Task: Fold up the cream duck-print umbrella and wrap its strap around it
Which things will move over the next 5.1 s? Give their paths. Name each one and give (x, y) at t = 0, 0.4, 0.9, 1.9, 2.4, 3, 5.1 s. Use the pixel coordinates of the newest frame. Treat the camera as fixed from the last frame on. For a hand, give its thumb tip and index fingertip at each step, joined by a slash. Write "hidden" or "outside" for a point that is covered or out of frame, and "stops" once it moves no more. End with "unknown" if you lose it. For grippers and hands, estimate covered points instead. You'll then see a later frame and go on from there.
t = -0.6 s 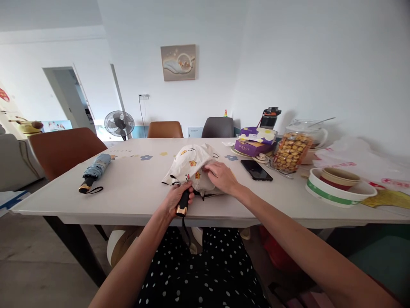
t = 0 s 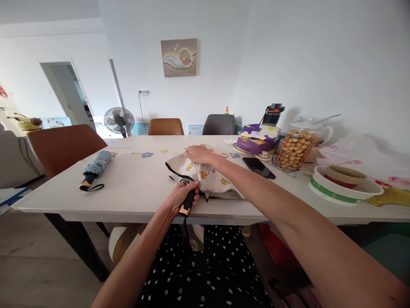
cream duck-print umbrella: (197, 173) (191, 168) (190, 168) (185, 166) (186, 166) (187, 166) (184, 176)
left hand: (201, 181)/(197, 188) (190, 174)/(191, 181) (187, 176)/(190, 181) (187, 176)/(188, 181) (192, 174)/(194, 179) stops
right hand: (182, 152)/(186, 155) (192, 178)/(186, 173) (198, 179)/(192, 176) (187, 174)/(183, 174) (195, 173)/(186, 168) (180, 172)/(180, 173) (173, 169)/(173, 170)

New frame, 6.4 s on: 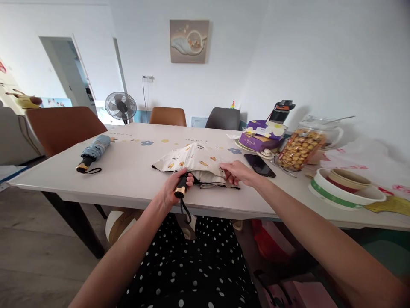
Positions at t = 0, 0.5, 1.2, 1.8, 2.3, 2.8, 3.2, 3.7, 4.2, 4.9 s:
cream duck-print umbrella: (190, 163) (190, 160) (181, 162) (181, 161) (180, 160) (180, 160) (179, 160) (182, 160) stops
left hand: (187, 169)/(188, 171) (188, 170)/(188, 171) (186, 170)/(187, 171) (185, 169)/(187, 171) (185, 169)/(187, 171) (185, 169)/(186, 170) (184, 168)/(187, 169) (189, 166)/(191, 170) (180, 167)/(179, 170) (178, 166)/(177, 170)
right hand: (218, 166)/(224, 173) (220, 147)/(217, 147) (172, 147)/(171, 147) (197, 177)/(191, 173) (195, 155)/(191, 155) (191, 153)/(189, 154) (187, 168)/(185, 166) (194, 171)/(189, 156) (223, 158)/(230, 152) (211, 161)/(213, 167)

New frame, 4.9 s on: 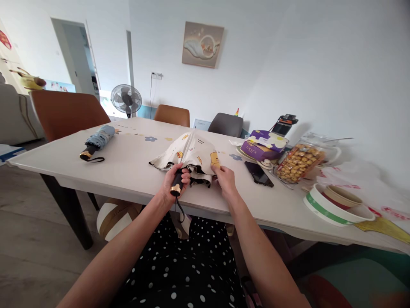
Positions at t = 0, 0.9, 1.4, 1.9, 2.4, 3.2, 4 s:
left hand: (182, 165)/(181, 168) (187, 166)/(185, 171) (188, 168)/(187, 171) (192, 165)/(190, 171) (192, 169)/(189, 171) (193, 171)/(189, 172) (178, 164)/(175, 168)

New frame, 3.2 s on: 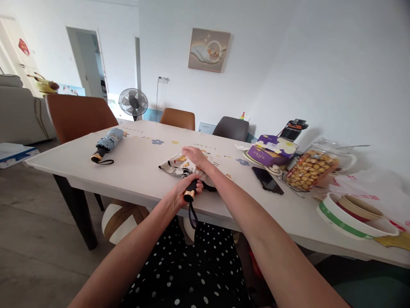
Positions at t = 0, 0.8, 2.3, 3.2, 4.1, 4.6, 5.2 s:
cream duck-print umbrella: (192, 166) (186, 162) (190, 163) (181, 164) (183, 162) stops
left hand: (201, 176)/(198, 177) (186, 169)/(183, 172) (190, 170)/(187, 173) (189, 170)/(186, 173) (188, 170)/(186, 173) (191, 170)/(192, 172) (192, 170)/(191, 172)

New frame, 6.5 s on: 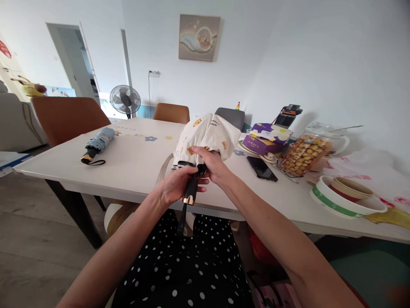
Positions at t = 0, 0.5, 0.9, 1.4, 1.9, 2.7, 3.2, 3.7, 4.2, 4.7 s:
cream duck-print umbrella: (200, 147) (185, 145) (182, 156) stops
left hand: (198, 168)/(204, 168) (182, 159)/(183, 163) (182, 165)/(181, 167) (184, 166)/(186, 167) (182, 162)/(187, 168) (191, 167)/(188, 171) unknown
right hand: (193, 148)/(193, 151) (203, 137)/(205, 138) (204, 152)/(210, 146) (202, 156)/(205, 159) (210, 150)/(209, 151) (225, 145)/(226, 144) (179, 162)/(179, 166) (173, 163)/(172, 166) (207, 147)/(210, 148) (208, 157)/(214, 158)

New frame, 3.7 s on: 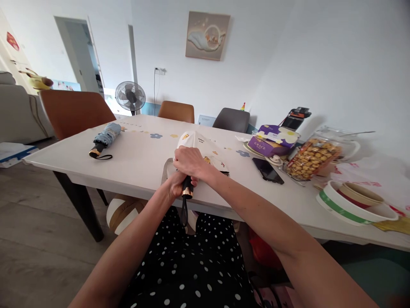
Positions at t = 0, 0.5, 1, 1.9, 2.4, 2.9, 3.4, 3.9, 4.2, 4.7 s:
cream duck-print umbrella: (192, 154) (190, 157) (191, 156) (192, 154) (190, 153) (191, 152) (197, 155) (199, 158) (194, 157) (189, 156)
left hand: (198, 165)/(194, 167) (193, 164)/(190, 168) (193, 164)/(189, 168) (194, 160)/(192, 168) (194, 164)/(190, 169) (195, 168)/(189, 169) (199, 172)/(193, 173) (200, 174)/(193, 175) (196, 170)/(189, 171) (192, 167)/(190, 167)
right hand: (180, 160)/(179, 163) (214, 146)/(217, 148) (214, 157)/(220, 158) (179, 121)/(181, 121) (200, 131)/(200, 133) (225, 156)/(222, 157) (222, 144)/(217, 147) (218, 127)/(214, 129) (225, 142)/(221, 146) (220, 161)/(224, 168)

